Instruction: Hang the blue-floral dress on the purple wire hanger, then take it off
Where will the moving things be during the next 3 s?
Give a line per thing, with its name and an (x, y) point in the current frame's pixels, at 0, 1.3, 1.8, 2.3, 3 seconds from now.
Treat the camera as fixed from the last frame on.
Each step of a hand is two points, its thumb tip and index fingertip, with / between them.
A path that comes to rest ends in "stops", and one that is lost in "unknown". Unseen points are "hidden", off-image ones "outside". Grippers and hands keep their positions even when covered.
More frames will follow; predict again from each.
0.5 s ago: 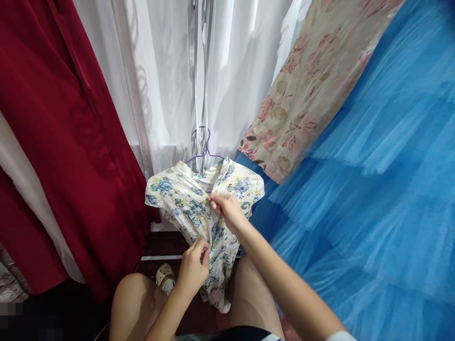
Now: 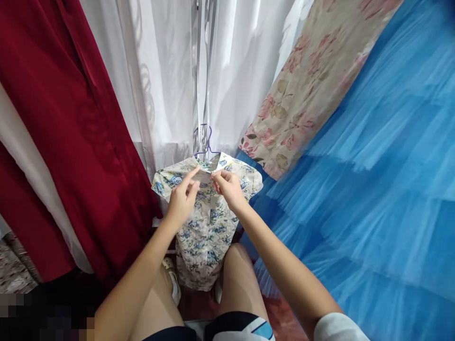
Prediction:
white dress with blue floral print: (205, 218) (232, 239) (231, 283) (190, 233) (185, 218)
left hand: (199, 187)/(200, 174) (220, 227)/(233, 200) (208, 274)/(203, 270) (157, 191)/(148, 189) (155, 180)/(138, 187)
right hand: (212, 175)/(212, 182) (216, 247)/(216, 247) (254, 254)/(266, 261) (226, 186)/(220, 173) (220, 189)/(222, 193)

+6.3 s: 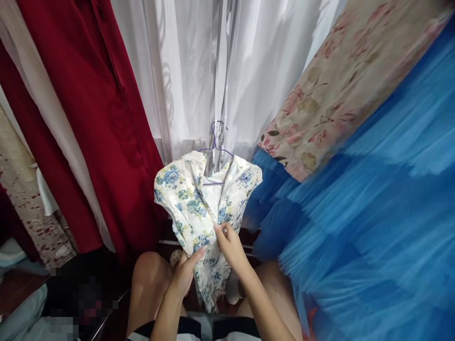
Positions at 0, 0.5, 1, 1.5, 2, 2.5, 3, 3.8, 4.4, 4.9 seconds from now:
white dress with blue floral print: (205, 218) (208, 219) (216, 206) (207, 205) (209, 205) (222, 218) (227, 244) (218, 212) (206, 197) (216, 203)
left hand: (203, 248)/(199, 231) (195, 245)/(190, 233) (221, 240)/(224, 242) (202, 226)/(204, 224) (201, 154)/(202, 158) (193, 190)/(191, 193) (233, 207)/(235, 197) (173, 185)/(174, 188) (171, 162)/(173, 154) (179, 154)/(181, 151)
right hand: (215, 226)/(219, 233) (225, 234)/(228, 244) (223, 222)/(223, 229) (221, 165)/(220, 169) (217, 180)/(219, 187) (224, 204)/(229, 210) (233, 202)/(234, 211) (231, 165)/(230, 167) (231, 165)/(227, 167) (241, 160)/(233, 169)

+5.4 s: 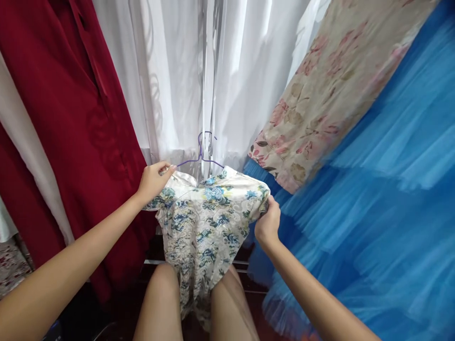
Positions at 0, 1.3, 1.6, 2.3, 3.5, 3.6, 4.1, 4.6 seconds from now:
white dress with blue floral print: (205, 223) (132, 275) (198, 229) (201, 235) (208, 225) (208, 224) (205, 223) (210, 217)
purple wire hanger: (201, 163) (174, 190) (232, 155) (210, 163) stops
left hand: (175, 167)/(173, 170) (206, 194)/(206, 178) unknown

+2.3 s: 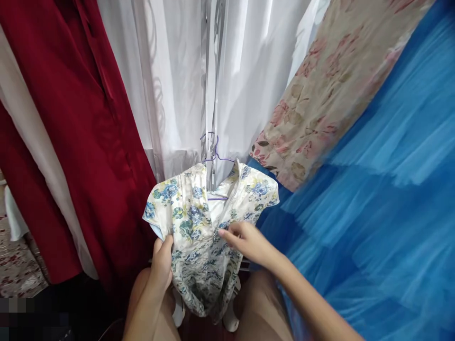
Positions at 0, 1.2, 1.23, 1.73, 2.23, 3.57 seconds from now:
white dress with blue floral print: (205, 232) (212, 222) (211, 222) (209, 220) (213, 215) (230, 232)
left hand: (176, 233)/(175, 229) (207, 266)/(214, 265) (208, 267)/(214, 267) (212, 176)/(213, 180) (170, 159)/(173, 162) unknown
right hand: (221, 233)/(230, 242) (216, 172)/(213, 180) (216, 173)/(213, 181) (217, 184)/(216, 193) (211, 204)/(211, 213) (237, 251)/(240, 266)

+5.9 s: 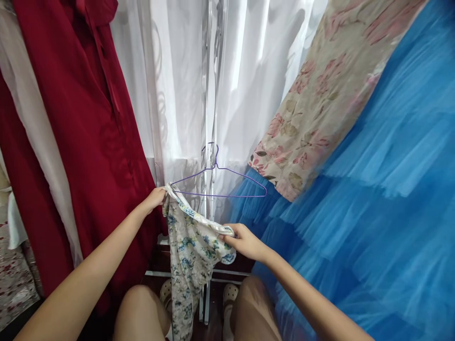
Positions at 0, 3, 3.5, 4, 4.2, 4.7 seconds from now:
white dress with blue floral print: (191, 254) hidden (192, 250) (191, 237) (188, 241) (191, 243)

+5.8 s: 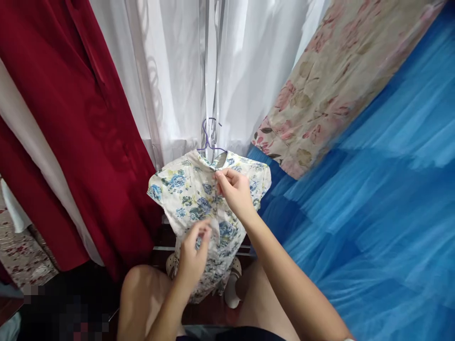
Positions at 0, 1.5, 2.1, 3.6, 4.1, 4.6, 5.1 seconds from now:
white dress with blue floral print: (206, 213) (213, 249) (236, 214) (217, 196) (136, 273) (205, 207) (212, 217)
purple wire hanger: (210, 150) (210, 150) (210, 150) (200, 134) (154, 198) (231, 142) (217, 153)
left hand: (208, 229)/(212, 219) (224, 200)/(223, 200) (202, 212)/(195, 217) (171, 152)/(172, 151) (203, 183)/(197, 192) (160, 181)/(185, 181) (188, 227)/(184, 220)
right hand: (215, 170)/(214, 180) (233, 209)/(215, 223) (256, 169)/(258, 170) (260, 132)/(247, 141) (205, 226)/(204, 181) (250, 179)/(258, 153) (251, 198)/(251, 187)

